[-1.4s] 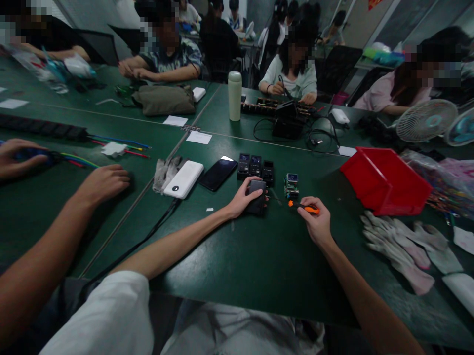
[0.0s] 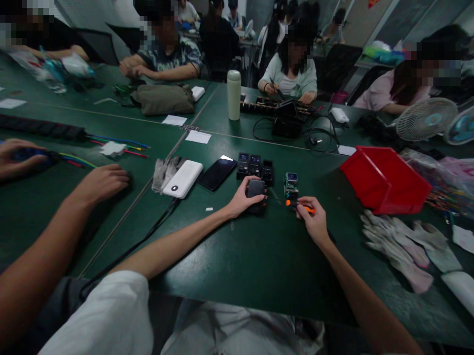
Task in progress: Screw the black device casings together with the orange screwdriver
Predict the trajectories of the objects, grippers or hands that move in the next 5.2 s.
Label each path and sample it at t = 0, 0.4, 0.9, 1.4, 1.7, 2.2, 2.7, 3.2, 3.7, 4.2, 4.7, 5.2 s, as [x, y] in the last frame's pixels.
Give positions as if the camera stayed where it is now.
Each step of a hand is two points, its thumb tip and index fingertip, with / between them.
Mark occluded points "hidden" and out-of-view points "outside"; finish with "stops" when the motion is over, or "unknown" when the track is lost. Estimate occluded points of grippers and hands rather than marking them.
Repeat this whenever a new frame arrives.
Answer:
orange screwdriver: [299, 206] [300, 205] [300, 205] [295, 208] [285, 218] [284, 229] [281, 233] [298, 230] stops
black device casing: [256, 195] [257, 195] [257, 195] [256, 196] [254, 194] [253, 192] [240, 179] [230, 169] [239, 167] [253, 168] [254, 170] [244, 169]
black device casing: [267, 172] [267, 172] [267, 172] [267, 172] [267, 172] [267, 172] [267, 172] [271, 172] [275, 172] [278, 172] [281, 169] [262, 197]
black device casing: [243, 166] [243, 166] [243, 166] [243, 166] [243, 166] [243, 166] [243, 166] [243, 167] [251, 169] [262, 170] [261, 170] [255, 170]
black device casing: [255, 166] [255, 166] [255, 166] [255, 166] [255, 166] [255, 166] [255, 166] [260, 167] [265, 169] stops
right hand: [298, 206]/[298, 201] [298, 208]/[302, 206] [298, 208]/[303, 206] [293, 210]/[298, 209] [284, 214]/[286, 213] [281, 218]/[280, 211] [276, 211]/[274, 203] [242, 181]/[240, 155] [251, 183]/[249, 158] [276, 185]/[275, 156] [277, 183]/[280, 152] [274, 215]/[274, 171]

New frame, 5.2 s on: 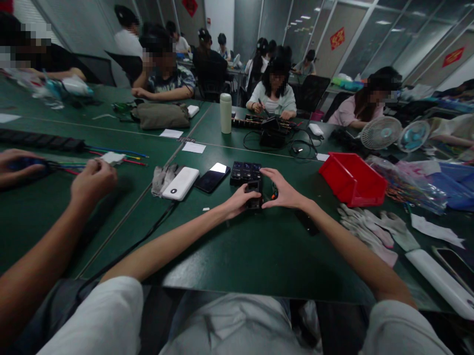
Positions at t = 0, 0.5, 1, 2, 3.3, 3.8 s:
orange screwdriver: [274, 197] [274, 197] [274, 197] [274, 197] [275, 183] [271, 196]
black device casing: [253, 194] [244, 198] [243, 197] [243, 203] stops
green circuit board module: [276, 187] [279, 185] [283, 185] [260, 201] stops
left hand: [260, 194]/[259, 185] [246, 192]/[255, 191] [242, 188]/[253, 190] [241, 191]/[253, 194] [247, 196]/[259, 196] [248, 198]/[255, 198]
right hand: [264, 206]/[262, 169] [279, 196]/[280, 174] [282, 185]/[281, 175] [259, 195]/[258, 187] [277, 187]/[274, 186] [257, 219]/[264, 188]

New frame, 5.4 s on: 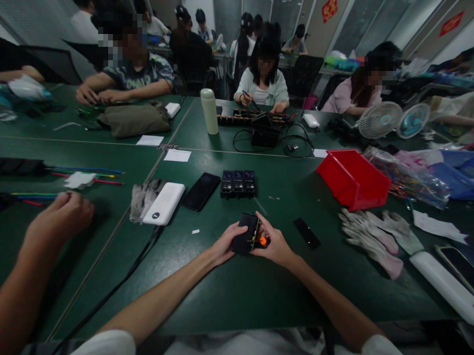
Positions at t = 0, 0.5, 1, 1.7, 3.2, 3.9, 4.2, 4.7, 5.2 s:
orange screwdriver: [263, 240] [263, 240] [263, 241] [268, 221] hidden [268, 232] stops
black device casing: [244, 234] [243, 231] [245, 232] [240, 229] [242, 229] stops
green circuit board module: [257, 234] [255, 231] [255, 232] [242, 229] [244, 229] stops
left hand: [249, 228]/[254, 224] [245, 224]/[252, 224] [248, 227]/[252, 221] [243, 230]/[245, 213] [245, 224]/[242, 208] stops
right hand: [250, 252]/[257, 212] [252, 248]/[255, 215] [251, 249]/[257, 214] [266, 223]/[262, 216] [256, 235]/[249, 224] [251, 236]/[245, 221] [250, 235]/[248, 218] [251, 233]/[248, 217] [288, 227]/[290, 213]

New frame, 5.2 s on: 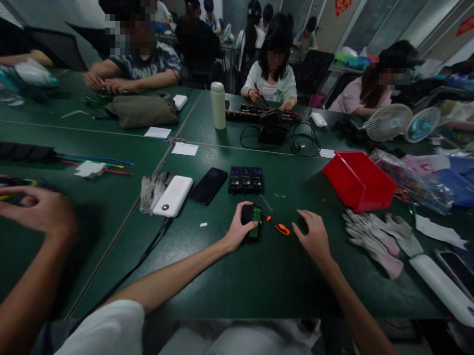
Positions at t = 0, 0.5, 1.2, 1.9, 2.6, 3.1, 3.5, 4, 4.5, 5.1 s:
orange screwdriver: [276, 225] [276, 225] [276, 225] [276, 225] [276, 225] [276, 225] [276, 225] [299, 198] [279, 208] [281, 209]
flat black cover plate: [304, 227] [305, 224] [274, 208] [282, 198] [260, 214] [261, 221] [259, 222] stops
left hand: [258, 222]/[252, 205] [260, 221]/[252, 205] [257, 218]/[249, 204] [254, 214]/[246, 201] [249, 210]/[246, 199] [258, 217]/[251, 201] stops
right hand: [294, 225]/[297, 211] [306, 229]/[308, 218] [271, 218]/[267, 212] [278, 204]/[276, 198] [257, 221]/[262, 209] [258, 224]/[260, 211] [259, 225]/[259, 211] [301, 200]/[303, 194] [280, 210]/[279, 203] [278, 207]/[280, 202]

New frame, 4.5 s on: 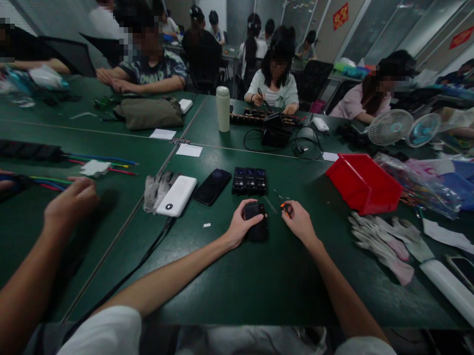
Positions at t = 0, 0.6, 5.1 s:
right hand: [285, 212]/[284, 205] [284, 208]/[285, 203] [271, 238]/[274, 207]

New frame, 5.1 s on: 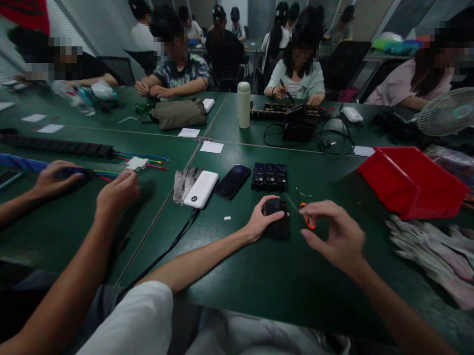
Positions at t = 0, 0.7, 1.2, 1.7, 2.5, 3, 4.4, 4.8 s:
left hand: [285, 214]/[279, 198] [283, 210]/[285, 201] [281, 206]/[284, 201] stops
right hand: [294, 235]/[298, 203] [283, 242]/[288, 204] [281, 241]/[287, 207] [281, 242]/[286, 208] [278, 243]/[290, 205] [278, 244]/[291, 204] [277, 244]/[285, 212] [276, 244]/[282, 213]

